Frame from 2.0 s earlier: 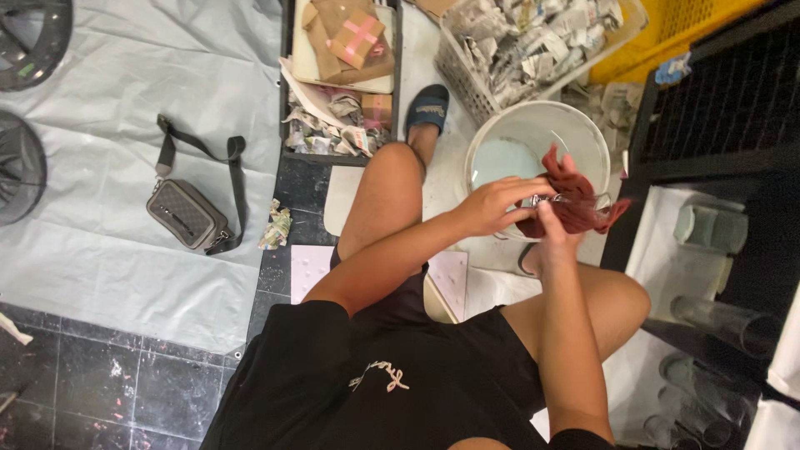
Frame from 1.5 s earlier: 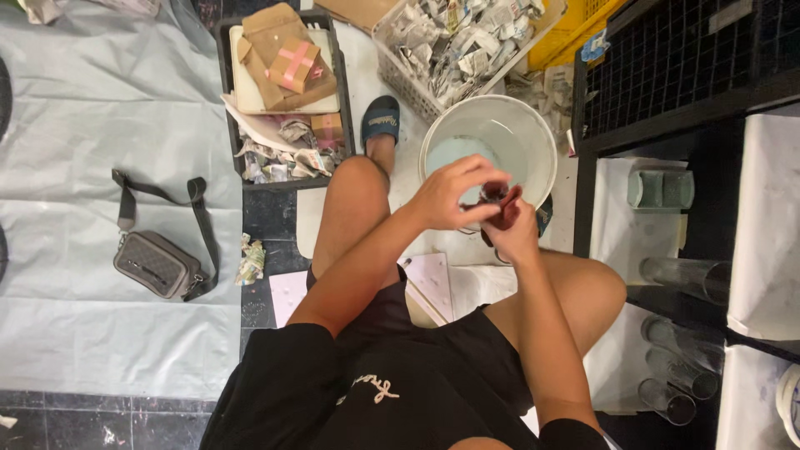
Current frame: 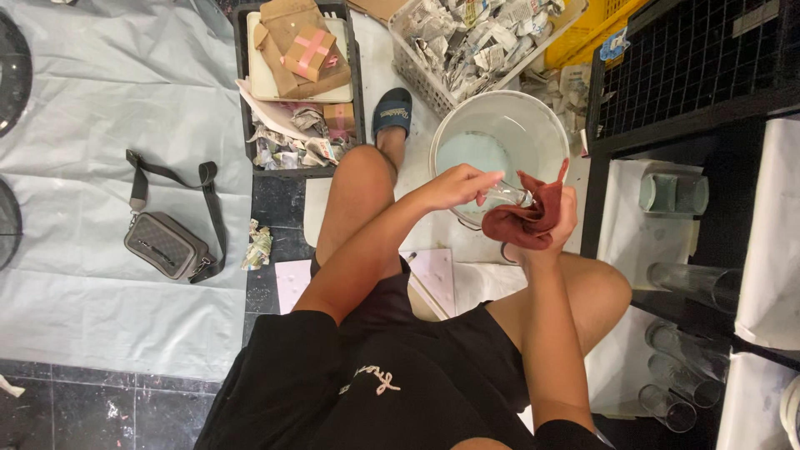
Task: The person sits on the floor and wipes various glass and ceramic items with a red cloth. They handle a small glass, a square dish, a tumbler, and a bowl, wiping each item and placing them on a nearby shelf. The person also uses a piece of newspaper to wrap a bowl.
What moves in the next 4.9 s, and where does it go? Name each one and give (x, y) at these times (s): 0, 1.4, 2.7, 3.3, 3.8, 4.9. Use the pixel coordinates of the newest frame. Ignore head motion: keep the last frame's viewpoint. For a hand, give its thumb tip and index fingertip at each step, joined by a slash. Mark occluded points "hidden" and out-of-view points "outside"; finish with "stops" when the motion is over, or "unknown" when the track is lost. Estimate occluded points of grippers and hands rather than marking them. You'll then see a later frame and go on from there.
red cloth: (525, 217) (543, 208) (531, 208) (527, 210) (511, 199) (505, 252)
small clear glass: (506, 195) (503, 181) (493, 191) (492, 190) (476, 186) (505, 223)
left hand: (498, 177)/(480, 203) (495, 191)/(493, 174) (495, 193)/(480, 187) (491, 168)/(471, 191) (479, 163)/(455, 182) (518, 225)/(493, 213)
right hand: (507, 196)/(539, 193) (556, 191)/(547, 183) (534, 193)/(534, 179) (513, 198)/(527, 191) (499, 185)/(515, 189) (485, 254)/(491, 243)

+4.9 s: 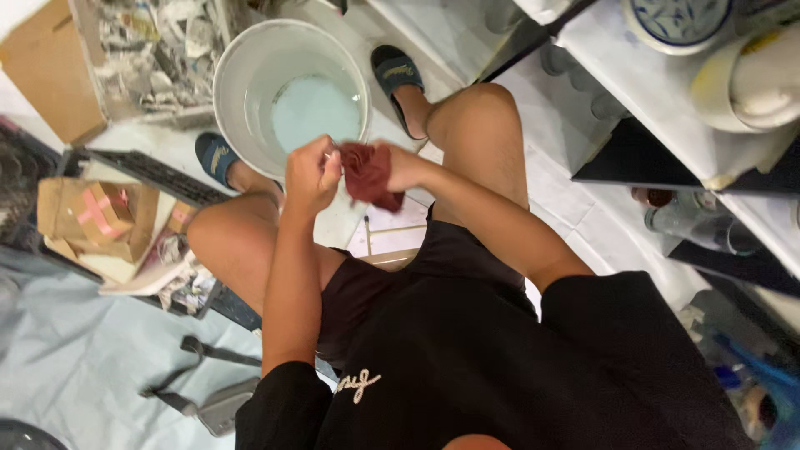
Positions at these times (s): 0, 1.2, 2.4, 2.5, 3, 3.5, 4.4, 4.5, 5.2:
red cloth: (370, 172) (460, 162) (504, 159) (499, 159) (342, 96) (256, 135) (309, 160) (273, 116) (289, 38)
small clear glass: (338, 157) (484, 205) hidden hidden hidden hidden hidden hidden hidden
pale green divided rectangular dish: outside outside outside outside outside outside (221, 154) (205, 177) (181, 130)
left hand: (340, 152)/(324, 161) (467, 178)/(461, 178) (501, 170)/(507, 176) (497, 168)/(503, 176) (333, 103)/(353, 106) (266, 140)/(276, 135) (238, 141)/(274, 109) (217, 157)/(250, 108) (201, 112)/(236, 93)
right hand: (357, 196)/(355, 179) (494, 192)/(485, 178) (602, 84)/(620, 75) (610, 84)/(626, 74) (535, 98)/(536, 83) outside (288, 177)/(270, 175) (277, 188)/(263, 188) (316, 28)/(303, 25)

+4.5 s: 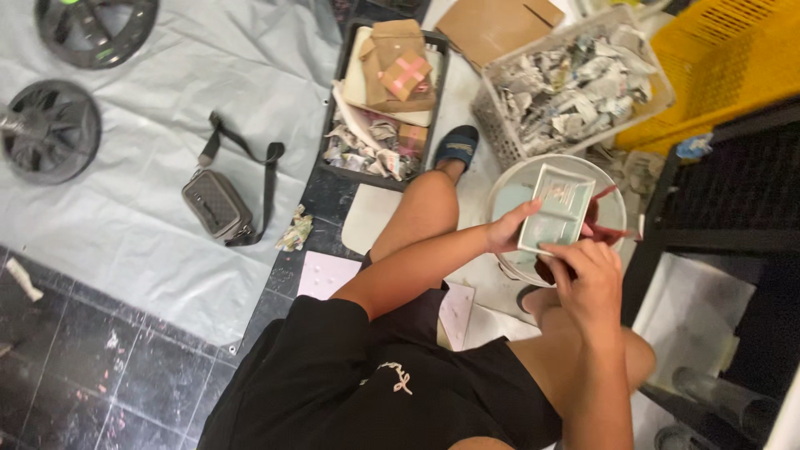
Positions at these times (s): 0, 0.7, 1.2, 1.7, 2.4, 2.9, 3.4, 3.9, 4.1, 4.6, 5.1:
red cloth: (588, 235) (631, 225) (666, 234) (635, 233) (623, 230) (625, 230) (611, 222) (595, 215) (587, 212) (594, 212) (632, 217)
pale green divided rectangular dish: (555, 211) (560, 185) (567, 186) (537, 194) (539, 190) (541, 194) (541, 207) (523, 196) (523, 190) (524, 190) (532, 193)
left hand: (538, 197)/(579, 211) (583, 187)/(587, 199) (578, 213)/(562, 172) (545, 177)/(586, 193) (545, 177)/(578, 182) (547, 181)/(580, 188) (547, 214)/(569, 209) (521, 195)/(548, 199) (513, 185)/(547, 187) (517, 183)/(550, 185) (526, 184)/(556, 195)
right hand: (547, 260)/(548, 251) (652, 248)/(644, 233) (660, 246)/(678, 247) (640, 231)/(660, 220) (625, 227)/(655, 222) (622, 227)/(654, 222) (596, 234)/(648, 214) (621, 237)/(659, 220) (625, 237)/(630, 215) (663, 241)/(661, 228) (697, 245)/(702, 236)

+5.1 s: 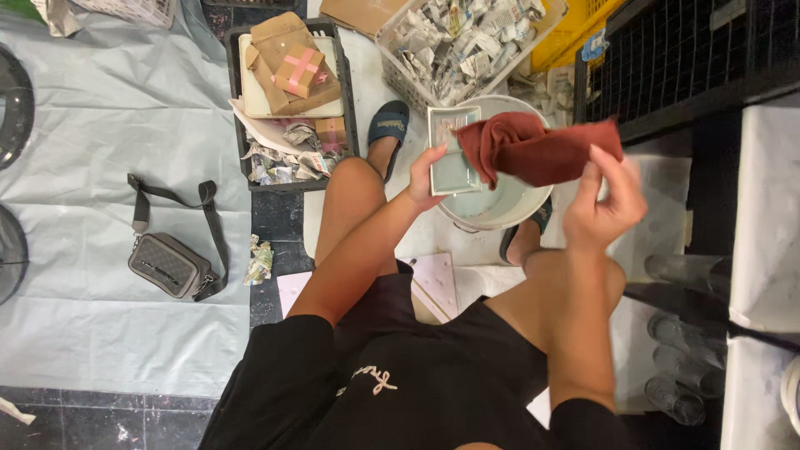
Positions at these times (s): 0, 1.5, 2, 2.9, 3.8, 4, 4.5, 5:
red cloth: (531, 150) (461, 179) (467, 187) (497, 167) (488, 168) (521, 170) (521, 164) (518, 176)
pale green divided rectangular dish: (455, 150) (458, 146) (452, 142) (471, 165) (462, 150) (479, 177) (485, 210) (480, 190)
left hand: (437, 145)/(472, 147) (446, 147)/(488, 147) (438, 139)/(475, 130) (475, 166)/(483, 158) (452, 138)/(461, 132) (472, 159)/(476, 156) (492, 190)/(498, 188) (482, 168)/(488, 166)
right hand: (594, 159)/(595, 150) (468, 211)/(468, 189) (498, 196)/(489, 169) (515, 183)/(507, 168) (511, 209)/(485, 194) (519, 206)/(489, 195) (550, 189)/(520, 155) (541, 183)/(519, 162)

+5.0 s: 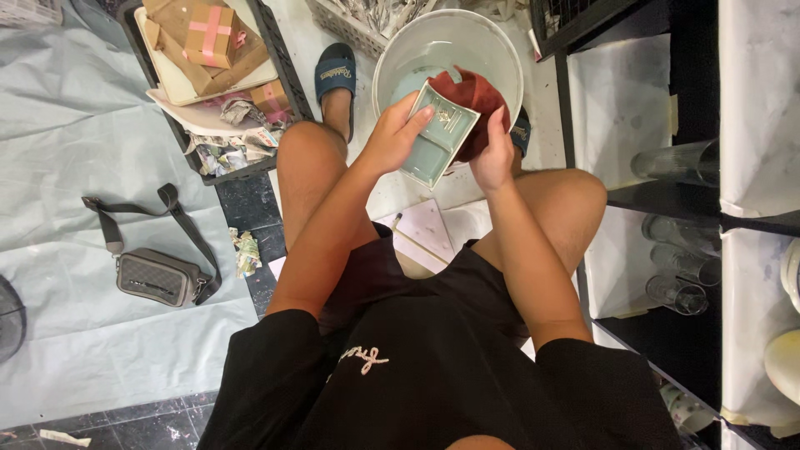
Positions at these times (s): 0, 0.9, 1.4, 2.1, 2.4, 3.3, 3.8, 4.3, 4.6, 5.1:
red cloth: (475, 106) (475, 108) (472, 145) (461, 173) (464, 165) (485, 152) (455, 150) (448, 147) (445, 148) (505, 103)
pale green divided rectangular dish: (434, 135) (431, 121) (445, 101) (459, 133) (453, 112) (454, 145) (419, 107) (401, 92) (397, 88) (423, 109)
left hand: (428, 109)/(438, 103) (422, 100)/(430, 89) (423, 105)/(422, 82) (461, 167)/(447, 94) (469, 151)/(433, 94) (442, 111)/(440, 121) (394, 83)/(404, 86) (370, 74)/(383, 65) (365, 74)/(378, 63) (393, 85)/(406, 89)
right hand: (501, 109)/(473, 88) (457, 135)/(451, 139) (481, 126)/(486, 101) (511, 111)/(471, 104) (506, 122)/(451, 111) (473, 122)/(460, 124) (459, 149)/(452, 116) (461, 144)/(452, 112) (463, 145)/(451, 115) (513, 108)/(509, 95)

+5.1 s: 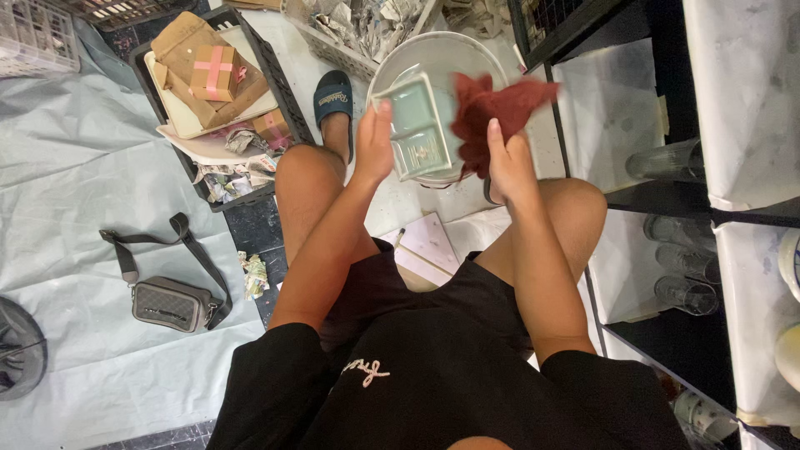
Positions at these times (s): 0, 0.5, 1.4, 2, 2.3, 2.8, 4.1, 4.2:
red cloth: (492, 115) (475, 101) (444, 134) (456, 122) (425, 152) (458, 120) stops
pale green divided rectangular dish: (414, 126) (437, 153) (405, 125) (430, 147) (395, 118) (439, 153) (421, 156) (418, 153)
left hand: (383, 106)/(397, 108) (418, 123)/(426, 124) (375, 105)/(390, 99) (413, 122)/(420, 120) (375, 99)/(402, 101) (428, 127)/(431, 131) (416, 123)/(418, 131) (410, 118)/(413, 125)
right hand: (500, 119)/(496, 107) (487, 135)/(476, 135) (459, 169)/(439, 140) (486, 150)/(455, 123) (439, 189)/(416, 126) (484, 159)/(465, 115) (468, 155)/(458, 119) (456, 166)/(455, 124)

